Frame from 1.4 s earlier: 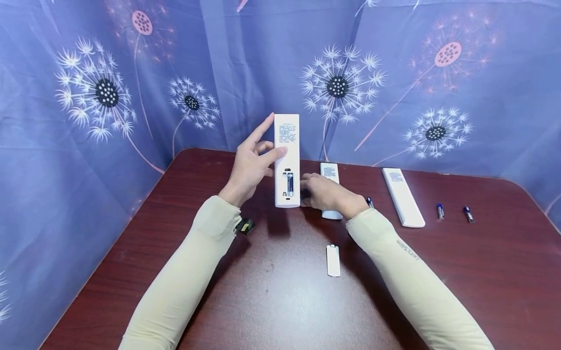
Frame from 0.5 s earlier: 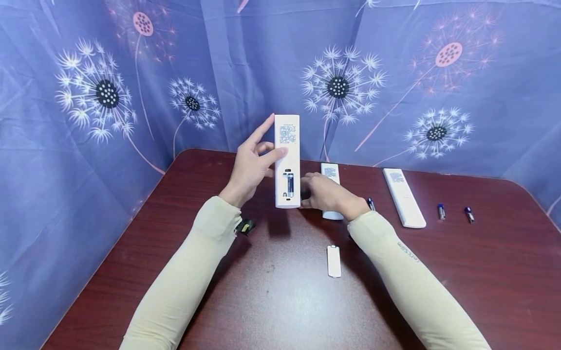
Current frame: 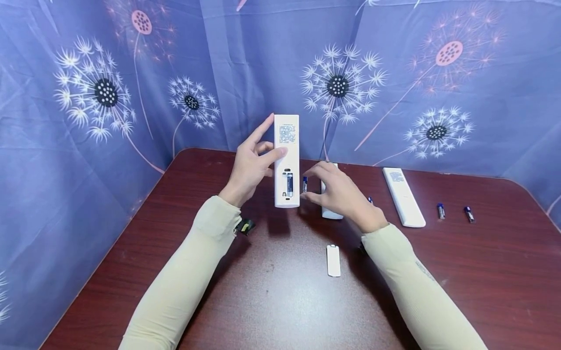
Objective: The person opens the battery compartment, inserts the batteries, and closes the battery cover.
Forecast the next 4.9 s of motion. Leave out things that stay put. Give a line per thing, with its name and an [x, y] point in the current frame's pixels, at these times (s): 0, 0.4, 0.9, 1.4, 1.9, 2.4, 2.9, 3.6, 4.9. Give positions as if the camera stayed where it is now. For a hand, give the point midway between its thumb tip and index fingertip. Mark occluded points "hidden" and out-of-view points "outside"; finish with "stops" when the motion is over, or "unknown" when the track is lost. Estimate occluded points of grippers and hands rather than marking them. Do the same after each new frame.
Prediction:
white remote control: [287, 161] [288, 162] [300, 167] [303, 170] [305, 170] [306, 172] [307, 173] [308, 172] [334, 168]
blue and silver battery: [304, 185] [314, 182] [317, 190] [309, 193] [307, 194] [307, 194] [306, 194] [305, 195] [330, 191]
left hand: [283, 131] [284, 132] [298, 137] [301, 140] [304, 141] [305, 143] [306, 143] [307, 144] [333, 138]
right hand: [306, 186] [316, 184] [319, 190] [313, 195] [310, 195] [309, 195] [309, 195] [309, 195] [335, 190]

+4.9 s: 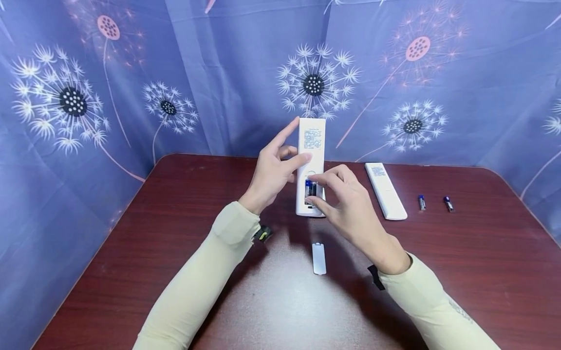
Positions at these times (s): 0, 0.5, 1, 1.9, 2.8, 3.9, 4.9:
right hand: [313, 189] [313, 188] [329, 174] [324, 171] [327, 168] stops

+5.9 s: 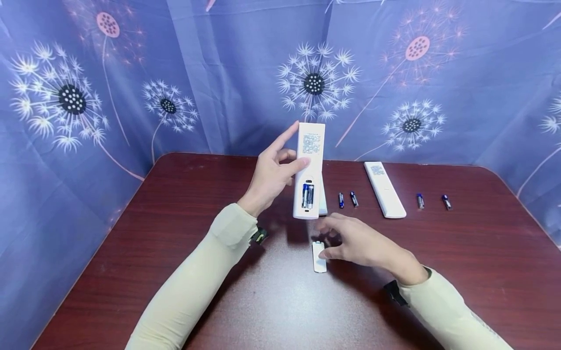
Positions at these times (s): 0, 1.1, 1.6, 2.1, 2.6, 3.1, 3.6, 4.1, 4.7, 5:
white remote control: [309, 171] [309, 170] [308, 170] [309, 171] [315, 174] [316, 174] [318, 176] stops
white battery cover: [318, 257] [321, 258] [326, 255] [339, 223] [336, 200] [320, 202] stops
left hand: [307, 141] [308, 141] [307, 140] [309, 141] [315, 144] [316, 144] [319, 145] stops
right hand: [321, 245] [323, 253] [327, 243] [348, 211] [349, 189] [334, 190] [328, 193] stops

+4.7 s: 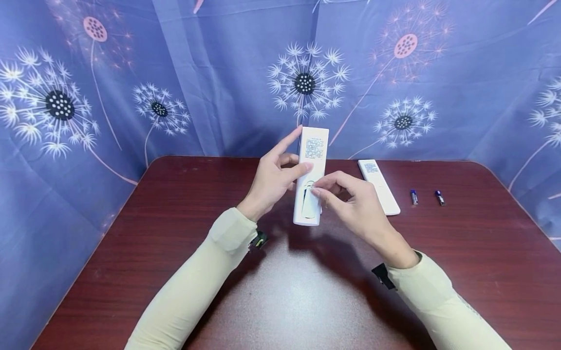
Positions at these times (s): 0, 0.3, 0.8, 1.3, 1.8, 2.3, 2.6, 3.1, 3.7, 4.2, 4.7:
white remote control: [311, 177] [311, 178] [311, 177] [312, 177] [313, 176] [314, 176] [315, 177] [315, 179] [311, 176] [308, 176] [298, 176]
white battery cover: [310, 203] [309, 203] [309, 203] [310, 202] [310, 203] [311, 203] [311, 204] [312, 204] [310, 201] [304, 201] [297, 201]
left hand: [310, 147] [311, 147] [310, 147] [311, 147] [312, 147] [312, 147] [313, 148] [314, 150] [310, 150] [308, 150] [298, 151]
right hand: [317, 191] [317, 190] [317, 189] [322, 181] [321, 184] [322, 184] [322, 185] [323, 187] [324, 173] [323, 173] [318, 172]

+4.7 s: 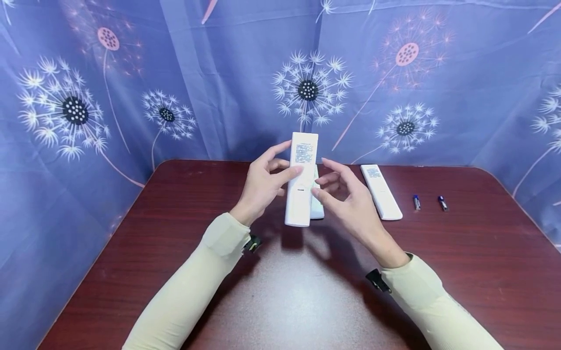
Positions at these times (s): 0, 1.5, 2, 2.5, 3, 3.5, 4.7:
white remote control: [301, 180] [250, 175] [238, 182] [237, 190] stops
white battery cover: [299, 204] [251, 193] [239, 198] [236, 203] stops
left hand: [301, 155] [246, 155] [235, 164] [234, 173] [232, 174] [236, 164] [299, 177]
right hand: [320, 176] [328, 160] [331, 159] [333, 162] [336, 162] stops

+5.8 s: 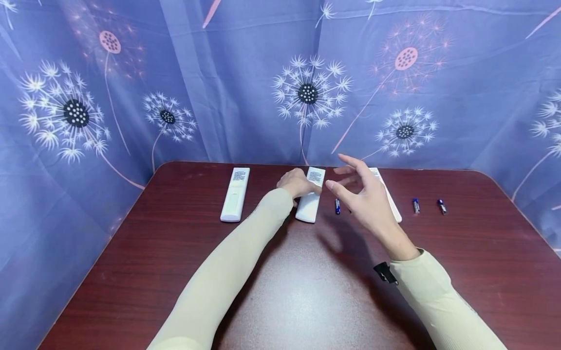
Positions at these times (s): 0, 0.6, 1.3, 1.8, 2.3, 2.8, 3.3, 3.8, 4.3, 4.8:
white remote control: [310, 194] [311, 194] [308, 185] [309, 174] [311, 171] [314, 169] [312, 170] [314, 169] [319, 171] [320, 172]
left hand: [315, 190] [317, 191] [313, 179] [310, 165] [309, 159] [311, 150] [309, 146] [310, 146] [315, 148] [317, 148]
right hand: [336, 168] [337, 167] [337, 167] [336, 169] [334, 171] [337, 170] [336, 170] [334, 171] [329, 178] [327, 184]

